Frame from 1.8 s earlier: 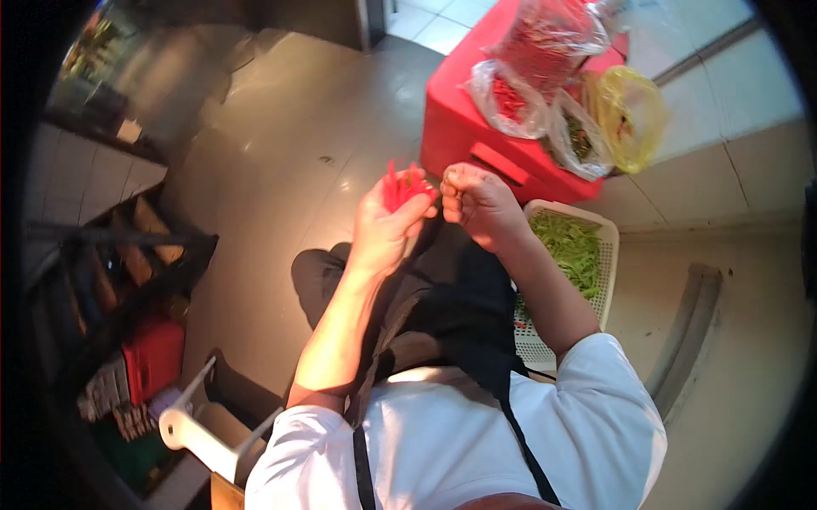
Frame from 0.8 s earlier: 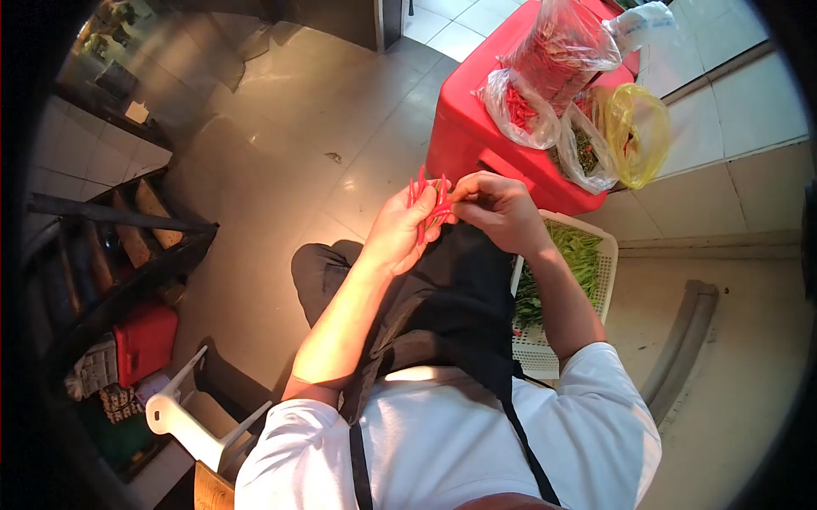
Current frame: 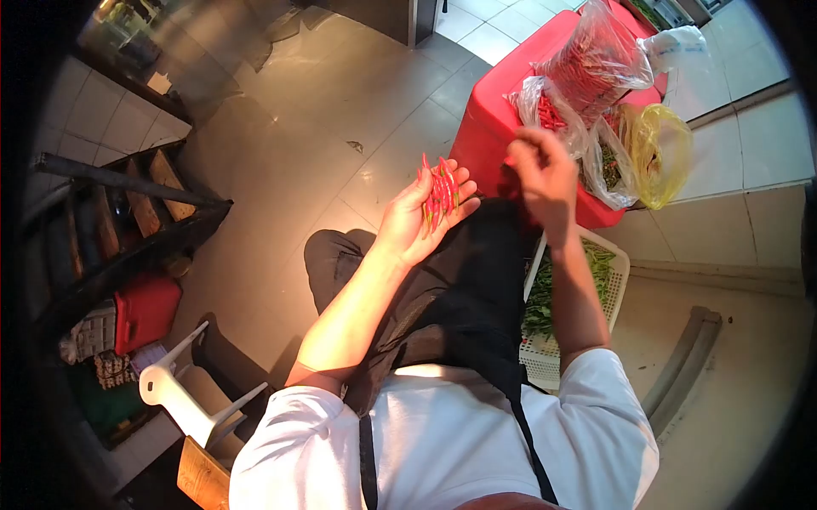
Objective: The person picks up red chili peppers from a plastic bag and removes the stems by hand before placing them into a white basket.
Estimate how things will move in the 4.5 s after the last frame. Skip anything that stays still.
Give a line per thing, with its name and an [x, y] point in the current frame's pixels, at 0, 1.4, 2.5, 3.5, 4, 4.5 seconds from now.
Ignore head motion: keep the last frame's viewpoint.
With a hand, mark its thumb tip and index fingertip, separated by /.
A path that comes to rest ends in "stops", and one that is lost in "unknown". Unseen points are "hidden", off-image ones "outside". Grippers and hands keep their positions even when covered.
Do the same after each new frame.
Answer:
left hand: [420, 167]/[451, 164] [441, 196]/[448, 189] [456, 196]/[458, 200] [450, 188]/[456, 187] [465, 193]/[469, 192] [433, 177]/[457, 177]
right hand: [517, 147]/[520, 134] [465, 195]/[466, 204] [471, 187]/[475, 185] [627, 155]/[629, 147] [478, 199]/[476, 189] [569, 114]/[578, 106]

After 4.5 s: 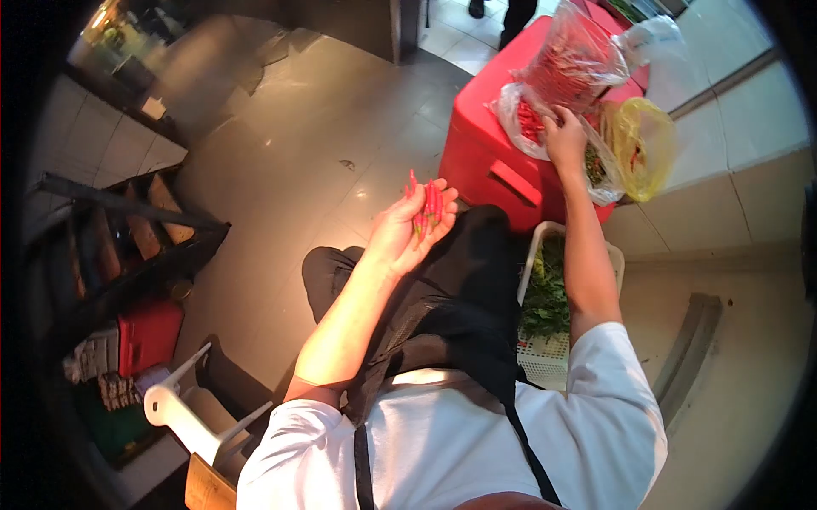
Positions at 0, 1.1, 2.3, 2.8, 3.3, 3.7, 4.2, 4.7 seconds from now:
bunch of red chili peppers: [428, 204] [409, 189] [419, 196] [419, 194] [417, 192] [424, 196] stops
left hand: [416, 186]/[440, 185] [406, 180]/[415, 172] [432, 192]/[430, 185] [429, 189]/[430, 185] [428, 188]/[427, 183] [441, 196]/[437, 190] [440, 196]/[437, 191] [442, 201]/[441, 197]
right hand: [547, 116]/[555, 107] [428, 200]/[437, 187] [455, 192]/[455, 191] [461, 186]/[458, 188] [457, 189]/[449, 196] [468, 180]/[465, 180] [465, 191]/[465, 187] [503, 169]/[497, 172]

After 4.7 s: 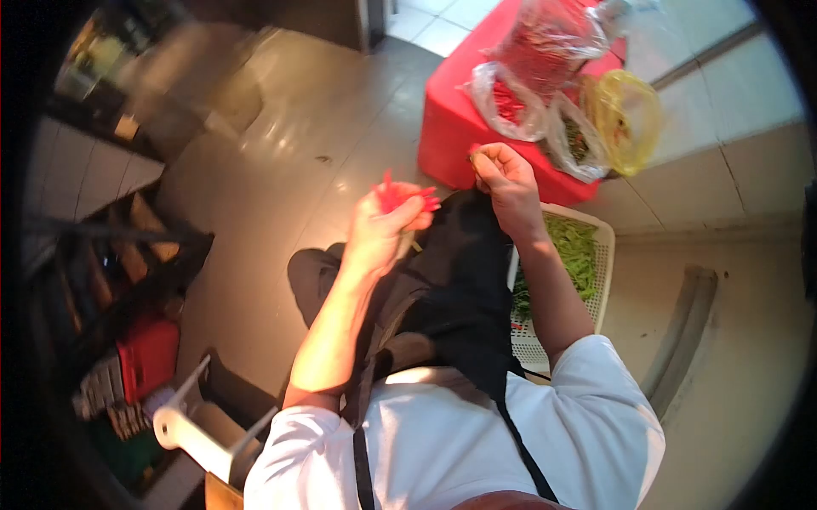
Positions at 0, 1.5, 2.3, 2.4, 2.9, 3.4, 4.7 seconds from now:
left hand: [418, 196]/[416, 191] [390, 178]/[412, 173] [404, 182]/[424, 178] [420, 192]/[439, 190] [431, 213]/[444, 200] [428, 204]/[433, 212] [420, 205]/[430, 215]
right hand: [480, 156]/[474, 159] [519, 95]/[524, 85] [459, 195]/[458, 194] [456, 192]/[455, 191] [433, 206]/[437, 209] [439, 198]/[440, 196] [440, 197]/[438, 195]

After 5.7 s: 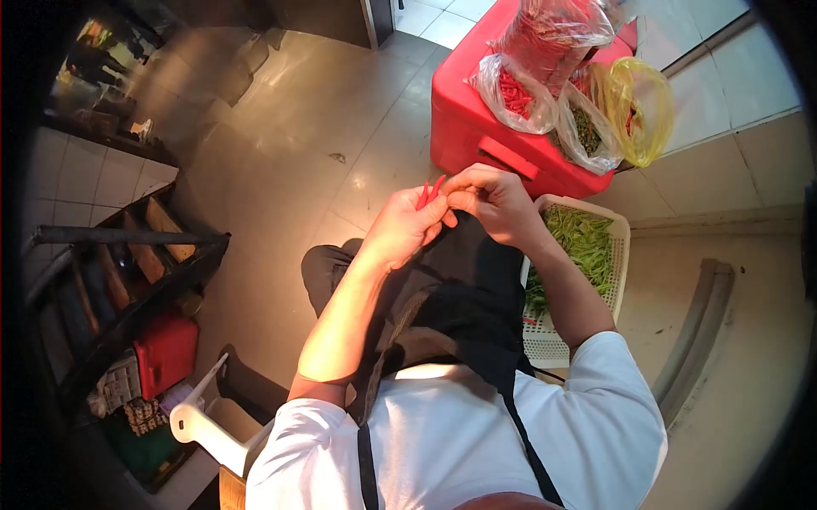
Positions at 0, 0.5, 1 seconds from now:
bunch of red chili peppers: [429, 195] [395, 198] [378, 189]
left hand: [446, 193]/[456, 206] [387, 178]/[415, 170] [359, 171]/[374, 161]
right hand: [450, 200]/[447, 195] [527, 90]/[532, 77] [402, 212]/[406, 195]

